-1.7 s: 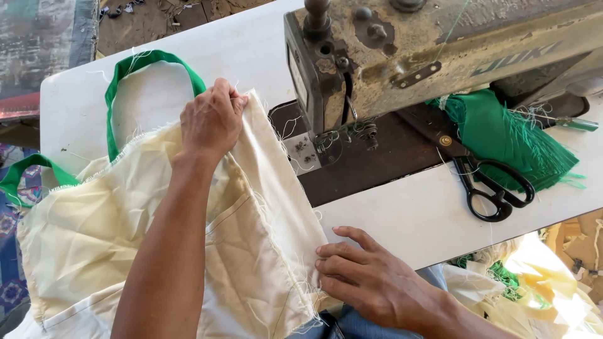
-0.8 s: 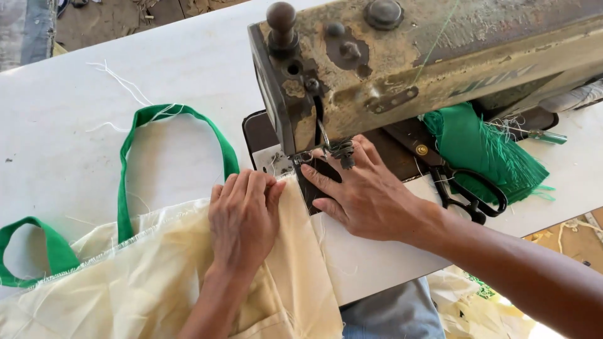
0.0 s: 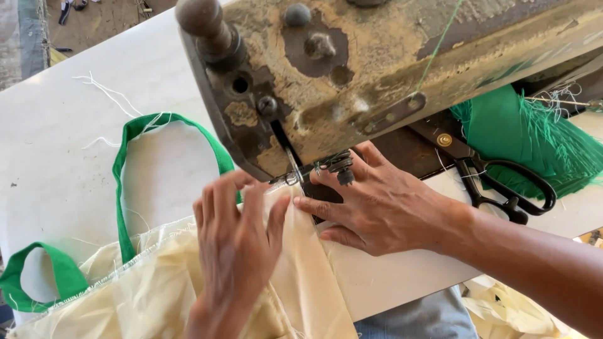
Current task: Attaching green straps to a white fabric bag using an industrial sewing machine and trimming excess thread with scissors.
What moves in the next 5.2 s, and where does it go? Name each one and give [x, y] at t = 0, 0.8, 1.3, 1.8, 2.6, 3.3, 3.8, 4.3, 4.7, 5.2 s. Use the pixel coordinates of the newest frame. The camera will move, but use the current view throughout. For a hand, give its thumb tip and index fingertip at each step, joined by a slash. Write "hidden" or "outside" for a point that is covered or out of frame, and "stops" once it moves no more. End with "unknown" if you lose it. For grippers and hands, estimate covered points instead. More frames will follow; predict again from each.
cream fabric bag with green handles: [188, 297] [211, 276] [212, 277] [197, 289] [195, 292] [185, 287] [177, 285] [193, 264] [198, 260] [181, 287]
left hand: [284, 199]/[273, 198] [310, 245]/[291, 203] [309, 245]/[291, 205] [308, 245]/[295, 206] [309, 248]/[301, 208] [309, 248]/[302, 203] [307, 228]/[296, 185] [305, 219]/[296, 188] [307, 218]/[300, 189] [308, 217]/[306, 174]
right hand: [318, 240]/[296, 203] [331, 249]/[314, 215] [328, 255]/[309, 214] [328, 260]/[302, 204] [328, 262]/[307, 199] [325, 257]/[308, 199] [323, 240]/[304, 181] [323, 233]/[311, 179] [325, 229]/[327, 173] [591, 156]/outside

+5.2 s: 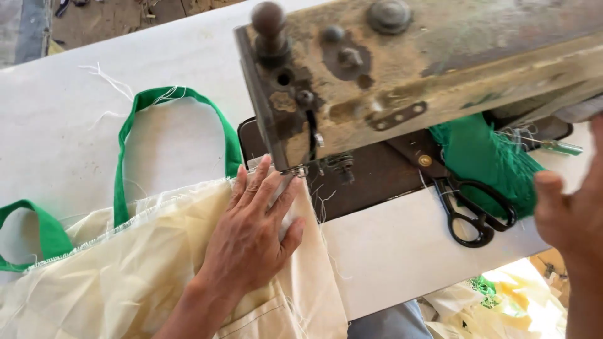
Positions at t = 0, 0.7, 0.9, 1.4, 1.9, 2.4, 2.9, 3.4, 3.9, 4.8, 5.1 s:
cream fabric bag with green handles: [170, 278] [174, 292] [171, 296] [169, 301] [151, 313] [145, 322] [153, 319] [176, 328] outside outside outside
left hand: [300, 219]/[301, 178] [301, 221]/[302, 180] [302, 222]/[303, 181] [302, 225]/[304, 185] [298, 222]/[302, 184] [299, 221]/[303, 184] [297, 223]/[298, 184] outside outside outside outside
right hand: [542, 181]/[595, 119] [510, 190]/[536, 131] [511, 189]/[535, 133] [520, 194]/[574, 119] [313, 154]/[309, 152] [330, 143]/[322, 134] [451, 321]/[473, 322] outside outside outside outside

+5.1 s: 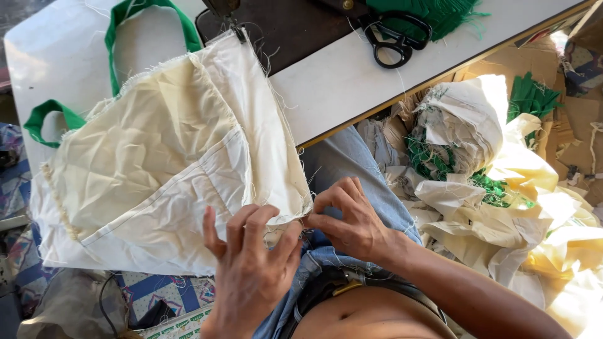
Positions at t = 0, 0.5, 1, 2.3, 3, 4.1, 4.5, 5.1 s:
cream fabric bag with green handles: [170, 160] [157, 171] [157, 170] [132, 159] [129, 173] [123, 165] [127, 166] [129, 157]
left hand: [299, 231]/[297, 228] [283, 224]/[286, 229] [270, 224]/[279, 236] [250, 232]/[249, 239] [241, 231]/[250, 236] [240, 236]/[250, 235] [247, 240]/[266, 232] [266, 217]/[264, 229]
right hand: [316, 215]/[304, 221] [298, 213]/[290, 223] [294, 163]/[290, 151] [235, 103]/[246, 102] [241, 101]/[239, 105] [235, 100]/[238, 103] [247, 110]/[245, 109] [259, 117]/[251, 109]

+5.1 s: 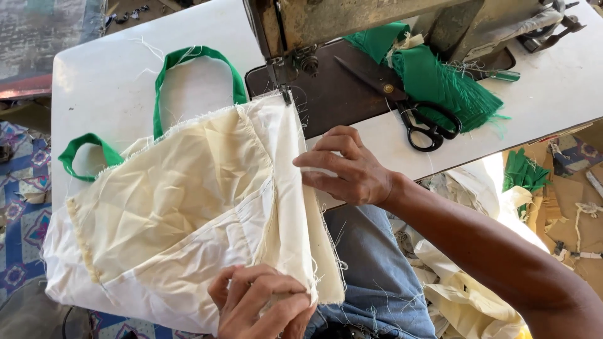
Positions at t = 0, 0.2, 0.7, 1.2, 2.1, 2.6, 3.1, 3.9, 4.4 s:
cream fabric bag with green handles: [184, 212] [186, 211] [188, 202] [191, 167] [189, 155] [183, 129] [197, 144] [192, 140] [187, 138]
left hand: [312, 293]/[307, 303] [318, 292]/[310, 307] [298, 156]/[297, 154] [291, 151]/[292, 146] [291, 144]/[291, 136] [280, 106]/[278, 98] [309, 190]/[307, 196] [267, 182]/[261, 208] [291, 191]/[282, 218]
right hand: [300, 179]/[298, 175] [305, 180]/[303, 180] [308, 185]/[312, 187] [305, 176]/[305, 180] [300, 161]/[305, 169] [286, 121]/[291, 119] [294, 114]/[305, 128] [288, 115]/[291, 116] [292, 108]/[297, 117]

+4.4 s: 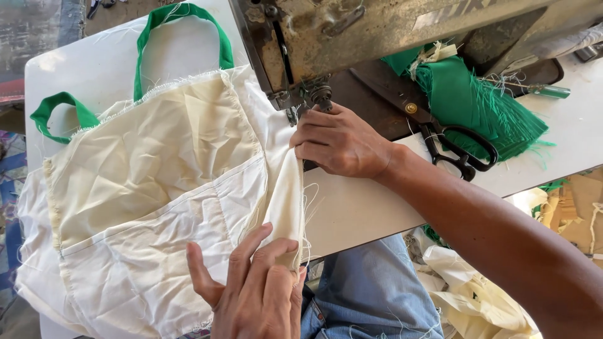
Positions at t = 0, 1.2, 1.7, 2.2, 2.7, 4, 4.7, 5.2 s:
cream fabric bag with green handles: [170, 198] [159, 172] [167, 166] [172, 169] [175, 167] [178, 167] stops
left hand: [299, 266]/[288, 296] [275, 176]/[289, 146] [278, 158]/[286, 136] [278, 165]/[286, 139] [282, 169]/[289, 142] [287, 159]/[285, 161] [290, 161]/[289, 155] [290, 160]/[290, 144]
right hand: [298, 146]/[303, 151] [284, 146]/[288, 148] [290, 128]/[287, 137] [286, 135]/[298, 137] [306, 195]/[313, 181] [313, 215]/[300, 210] [313, 190]/[309, 161] [315, 182]/[311, 144]

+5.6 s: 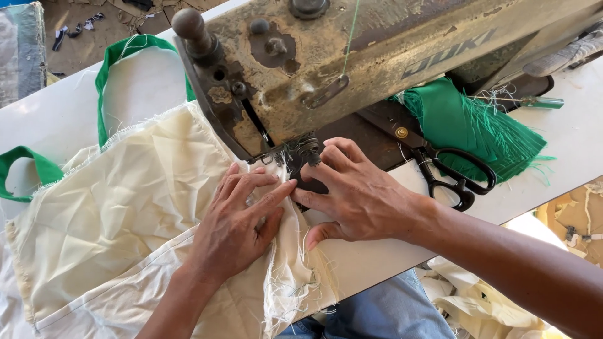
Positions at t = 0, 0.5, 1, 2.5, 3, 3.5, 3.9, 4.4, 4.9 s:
cream fabric bag with green handles: [165, 235] [143, 245] [129, 259] [149, 242] [130, 248] [137, 250] [137, 256] [103, 291] [123, 274]
left hand: [277, 207]/[294, 183] [279, 209]/[281, 192] [278, 210]/[276, 182] [275, 204]/[283, 190] [283, 234]/[288, 218] [287, 287]/[289, 275] [268, 266]/[268, 263] [269, 318]/outside [283, 282]/[288, 265]
right hand: [306, 249]/[297, 194] [300, 232]/[288, 181] [305, 242]/[292, 188] [323, 270]/[304, 208] [340, 307]/[313, 244] outside/[330, 273] [300, 238]/[308, 233] [252, 274]/[242, 264] [290, 293]/[285, 285]

